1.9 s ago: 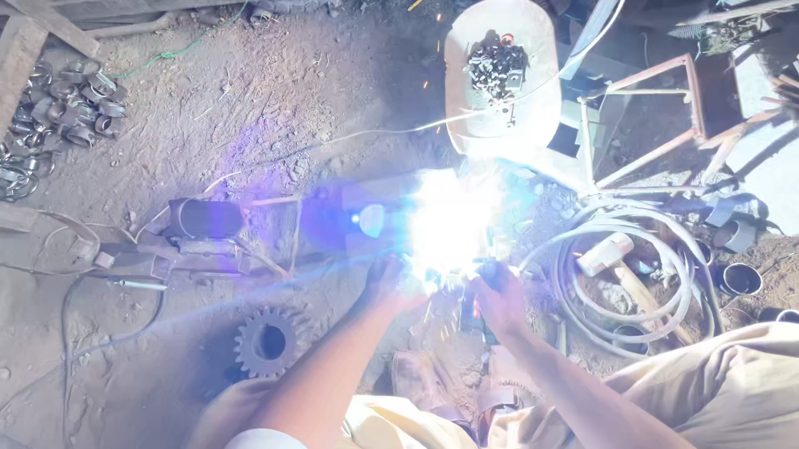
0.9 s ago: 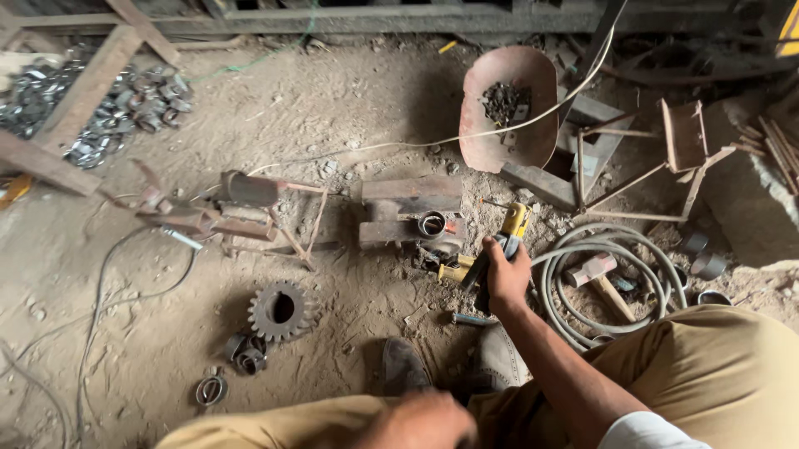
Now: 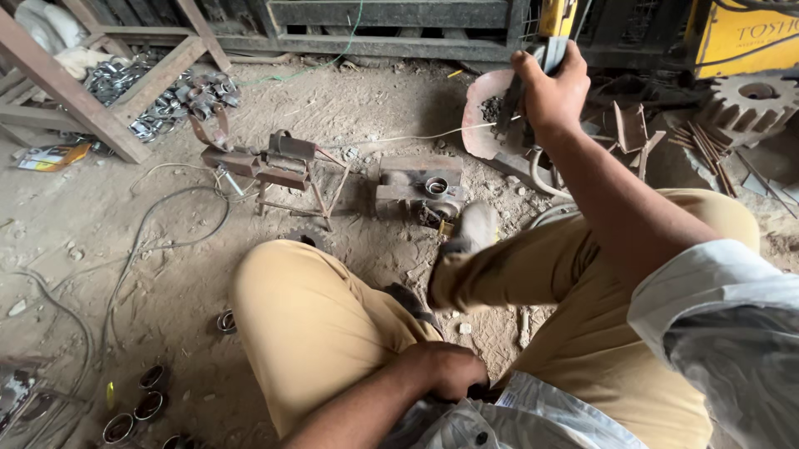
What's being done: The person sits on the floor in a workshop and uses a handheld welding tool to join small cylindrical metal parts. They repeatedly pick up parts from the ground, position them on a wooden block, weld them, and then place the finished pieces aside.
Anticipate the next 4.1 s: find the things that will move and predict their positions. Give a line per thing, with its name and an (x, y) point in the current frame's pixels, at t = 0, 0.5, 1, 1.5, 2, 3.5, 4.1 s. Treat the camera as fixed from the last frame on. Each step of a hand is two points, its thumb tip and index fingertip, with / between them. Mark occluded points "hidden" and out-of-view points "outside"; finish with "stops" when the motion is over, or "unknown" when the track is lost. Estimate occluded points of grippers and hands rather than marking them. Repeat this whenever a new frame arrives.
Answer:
yellow and black welding electrode holder: (551, 47) (505, 113) (502, 192) (507, 202) (506, 215) (518, 195) (517, 201)
left hand: (458, 395)/(468, 395) (462, 390)/(468, 391) (447, 377)/(468, 367) (462, 369)/(487, 366) (499, 387)/(518, 380) (455, 372)/(476, 367) (455, 273)/(457, 271)
right hand: (522, 56)/(538, 61) (484, 126)/(497, 124) (484, 195)/(494, 193) (490, 198)/(492, 196) (489, 218)/(499, 220) (508, 194)/(508, 197) (508, 200)/(509, 204)

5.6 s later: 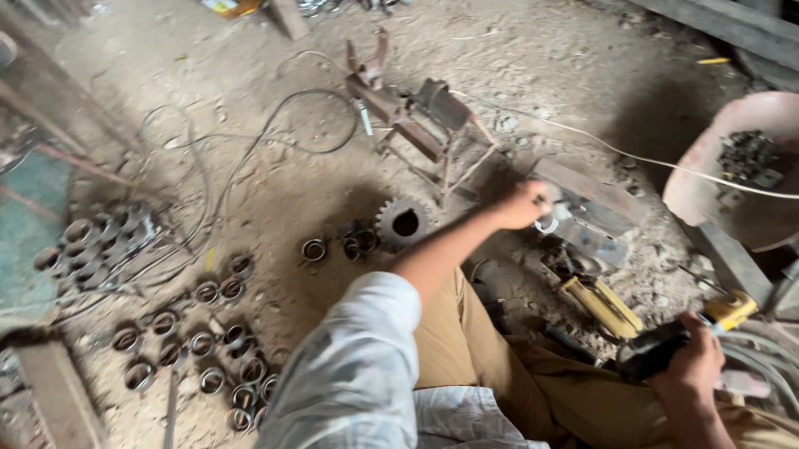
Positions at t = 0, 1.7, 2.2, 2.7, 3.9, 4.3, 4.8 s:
yellow and black welding electrode holder: (699, 328) hidden hidden (657, 357) (681, 325) (676, 314) (692, 311)
short steel ring with pin: (546, 221) (228, 418) (232, 409) (232, 409) hidden hidden hidden
short steel ring with pin: hidden hidden hidden hidden hidden (377, 230) (606, 242)
left hand: (545, 204)/(544, 203) (235, 411)/(228, 404) (282, 435)/(263, 402) (271, 416)/(265, 409) (309, 327)/(288, 301) (387, 245)/(372, 207) (598, 260)/(611, 220)

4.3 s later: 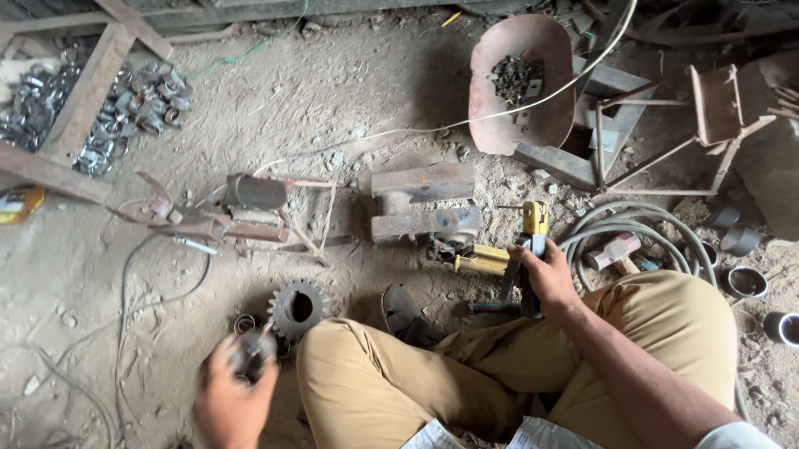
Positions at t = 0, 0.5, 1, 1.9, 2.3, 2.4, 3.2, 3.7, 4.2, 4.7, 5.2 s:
yellow and black welding electrode holder: (533, 242) (539, 233) (536, 231) (533, 232) (532, 232) (533, 231) (529, 230) (531, 228) stops
short steel ring with pin: (253, 353) (454, 218) (446, 219) (448, 219) (448, 217) (449, 216) (449, 217) (447, 220) (443, 218) (438, 220) (434, 223)
left hand: (272, 359)/(234, 337) (457, 237)/(446, 198) (438, 238)/(427, 208) (432, 225)/(430, 215) (429, 217)/(427, 208) (427, 214)/(428, 206) (436, 216)/(431, 211) (441, 214)/(430, 213) (427, 208)/(434, 199) (428, 215)/(429, 206) (422, 213)/(427, 201)

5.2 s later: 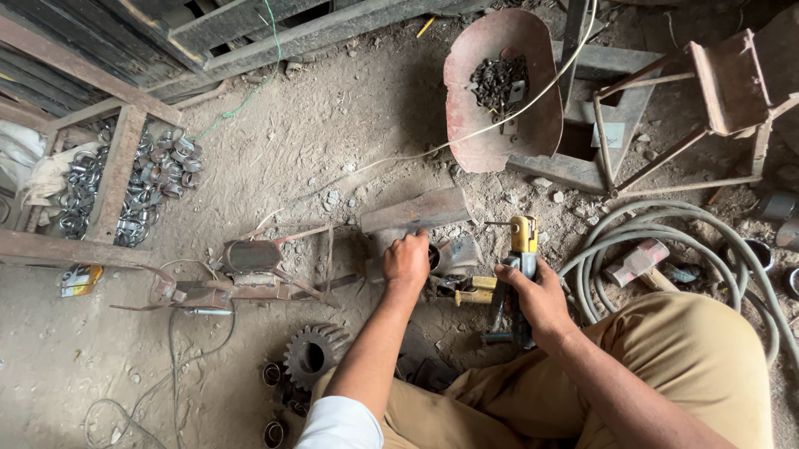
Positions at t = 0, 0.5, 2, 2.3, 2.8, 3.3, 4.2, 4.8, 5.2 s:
short steel ring with pin: (429, 256) (427, 257) (423, 262) (424, 262) (422, 261) (423, 261) (431, 258) (462, 260) (475, 269)
left hand: (415, 248)/(420, 234) (415, 244)/(420, 234) (419, 259)/(422, 251) (417, 258)/(424, 251) (419, 256)/(422, 253) (424, 255)/(421, 253) (420, 251)/(422, 246) (439, 260)/(450, 253) (450, 276)/(459, 266)

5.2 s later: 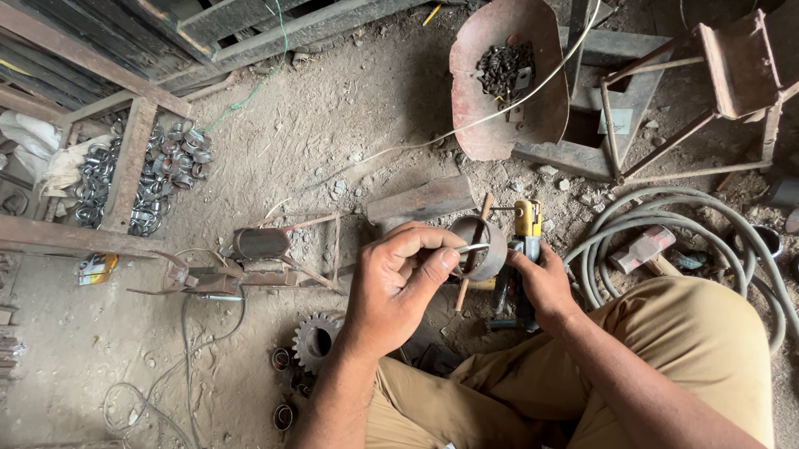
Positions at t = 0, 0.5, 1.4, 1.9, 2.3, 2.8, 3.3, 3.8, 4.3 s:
short steel ring with pin: (477, 248) (473, 251) (450, 234) stops
left hand: (453, 255)/(461, 245) (458, 253)/(462, 250) (443, 243)/(448, 238) (428, 247)/(430, 231) (435, 247)/(432, 237) (433, 245)/(431, 236) (441, 235)/(432, 235) (421, 236)/(424, 233) (429, 286)/(423, 272)

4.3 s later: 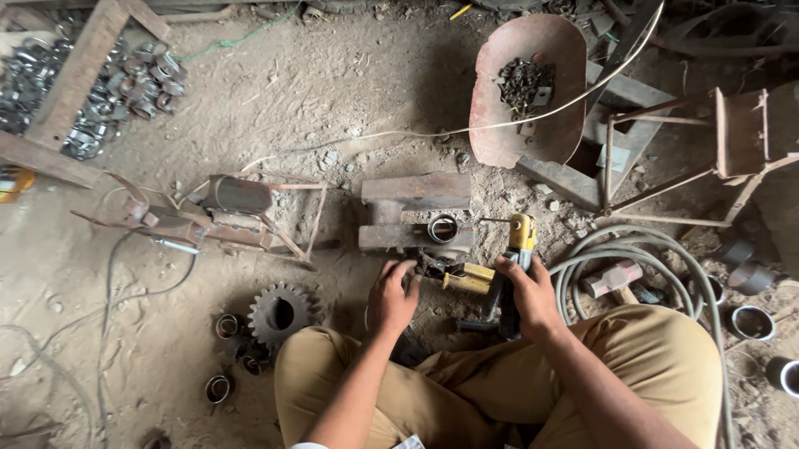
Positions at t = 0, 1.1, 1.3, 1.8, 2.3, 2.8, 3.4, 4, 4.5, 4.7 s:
yellow and black welding electrode holder: (519, 252) (494, 251) (504, 249) (497, 249) (495, 253) (523, 239) (499, 248) (491, 251) (491, 251) (514, 242)
left hand: (416, 275)/(413, 260) (444, 243)/(443, 232) (441, 241)/(441, 232) (439, 240)/(443, 225) (445, 236)/(435, 233) (446, 238)/(442, 227) (444, 242)/(438, 229) (440, 244)/(439, 234) (447, 234)/(446, 229) (446, 238)/(440, 227)
right hand: (502, 260)/(504, 258) (479, 256)/(485, 260) (486, 254)/(490, 257) (482, 254)/(487, 258) (479, 256)/(480, 261) (504, 245)/(509, 246) (482, 255)/(490, 259) (473, 256)/(488, 259) (477, 262)/(479, 261) (494, 252)/(498, 252)

